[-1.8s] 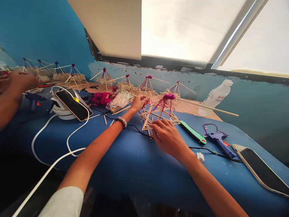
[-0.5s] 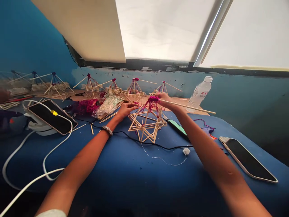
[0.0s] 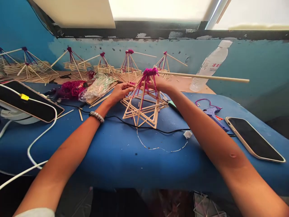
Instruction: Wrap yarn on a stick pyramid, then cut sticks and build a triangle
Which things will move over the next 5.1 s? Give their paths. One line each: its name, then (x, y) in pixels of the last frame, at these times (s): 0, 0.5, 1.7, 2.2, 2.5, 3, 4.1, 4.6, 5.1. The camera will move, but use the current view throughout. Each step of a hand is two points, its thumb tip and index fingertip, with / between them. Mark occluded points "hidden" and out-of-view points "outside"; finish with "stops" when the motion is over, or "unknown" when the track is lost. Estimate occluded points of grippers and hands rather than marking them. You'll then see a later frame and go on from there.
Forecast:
stick star lantern with magenta yarn and long handle: (145, 102) (147, 101) (147, 100) (148, 99) (149, 98) (148, 99) (149, 103) stops
left hand: (135, 88)/(134, 89) (135, 87)/(134, 91) (131, 87)/(132, 88) (129, 89)/(129, 86) (128, 91)/(130, 87) (129, 91)/(129, 88) (129, 90)/(131, 88) (129, 92)/(131, 89) (132, 92)/(131, 89)
right hand: (141, 86)/(142, 85) (135, 85)/(140, 84) (137, 88)/(139, 85) (138, 91)/(138, 85) (139, 89)/(142, 88) unknown

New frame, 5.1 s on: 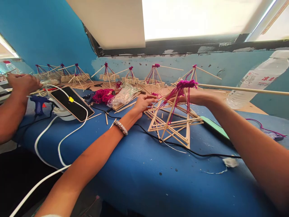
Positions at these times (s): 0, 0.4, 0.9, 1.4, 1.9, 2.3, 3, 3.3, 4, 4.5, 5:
stick star lantern with magenta yarn and long handle: (175, 116) (174, 116) (174, 115) (172, 114) (172, 113) (171, 113) (171, 111) (171, 111) (176, 111) stops
wire string light with white battery box: (230, 163) (231, 162) (230, 161) (226, 160) (213, 153) (188, 154) (187, 154) (191, 155) (197, 158) (220, 154) (204, 113)
left hand: (158, 101)/(157, 99) (161, 100)/(159, 98) (162, 99)/(161, 97) (160, 99)/(160, 97) (158, 98)/(161, 98) (158, 98)/(160, 99) (159, 98)/(160, 98) (158, 99)/(160, 98) (192, 152)/(194, 157) (206, 152)/(236, 157) (199, 116)/(205, 109)
right hand: (168, 102)/(168, 103) (167, 102)/(167, 101) (168, 103)/(169, 100) (172, 99)/(176, 98) (195, 94)/(198, 96) (213, 95)/(218, 95) (205, 116)/(198, 115) (208, 111)/(204, 113) (211, 109)/(205, 110) (210, 115)/(203, 115) (218, 119)/(213, 119)

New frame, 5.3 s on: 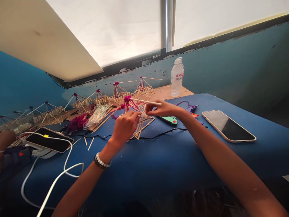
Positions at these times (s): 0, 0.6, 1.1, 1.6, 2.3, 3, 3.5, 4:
wire string light with white battery box: (143, 116) (143, 114) (143, 111) (144, 110) (142, 111) (142, 113) (142, 113) (143, 111)
left hand: (139, 117)/(140, 115) (143, 116)/(143, 113) (142, 117)/(142, 108) (139, 114)/(141, 109) (141, 113)/(139, 110) (143, 114)/(145, 110) stops
right hand: (148, 114)/(148, 115) (145, 114)/(147, 114) (143, 109)/(145, 110) (148, 110)/(149, 110) (146, 115)/(146, 115) (144, 118)/(141, 113) (147, 117)/(144, 116) (145, 116)/(147, 116)

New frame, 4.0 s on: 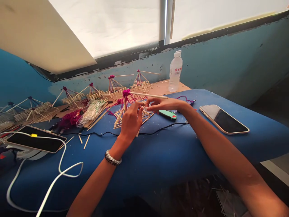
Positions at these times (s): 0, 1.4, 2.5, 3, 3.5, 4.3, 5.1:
wire string light with white battery box: (144, 105) (144, 108) (144, 109) (144, 111) (120, 115) (136, 112) (144, 107)
left hand: (142, 109)/(144, 106) (142, 111)/(143, 109) (141, 115)/(141, 116) (139, 116)/(140, 118) (122, 110)/(130, 109) (124, 113)/(130, 114) (146, 109)/(147, 104)
right hand: (146, 111)/(148, 110) (144, 109)/(142, 108) (150, 107)/(145, 106) (151, 108)/(146, 106) (149, 107)/(145, 105) (145, 107)/(145, 105) (149, 106)/(146, 108)

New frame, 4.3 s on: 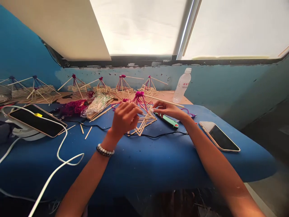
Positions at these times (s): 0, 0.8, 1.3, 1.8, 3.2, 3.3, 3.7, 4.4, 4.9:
wire string light with white battery box: (145, 113) (153, 111) (157, 112) (154, 112) stops
left hand: (136, 112)/(141, 114) (154, 112)/(156, 108) (156, 113)/(159, 110) (157, 114)/(158, 111) (155, 115)/(155, 112) (155, 116)/(155, 112) (155, 115)/(155, 113) (154, 113)/(154, 110) (156, 116)/(151, 114)
right hand: (153, 111)/(153, 109) (159, 110)/(154, 111) (157, 111)/(155, 112) (157, 107)/(157, 108) (155, 106)/(157, 107) (154, 106)/(157, 107) (153, 106)/(156, 108) (155, 106)/(158, 107) (158, 110)/(159, 112)

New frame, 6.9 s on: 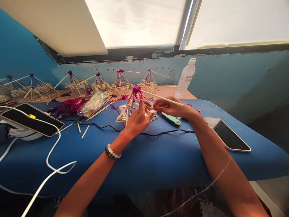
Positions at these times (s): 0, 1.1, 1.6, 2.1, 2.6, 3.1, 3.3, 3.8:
right hand: (153, 110)/(155, 112) (155, 110)/(155, 111) (154, 111)/(156, 112) (155, 111)/(156, 112) (154, 111)/(157, 113) (156, 108)/(154, 106) (156, 110)/(154, 108) (155, 112)/(155, 109)

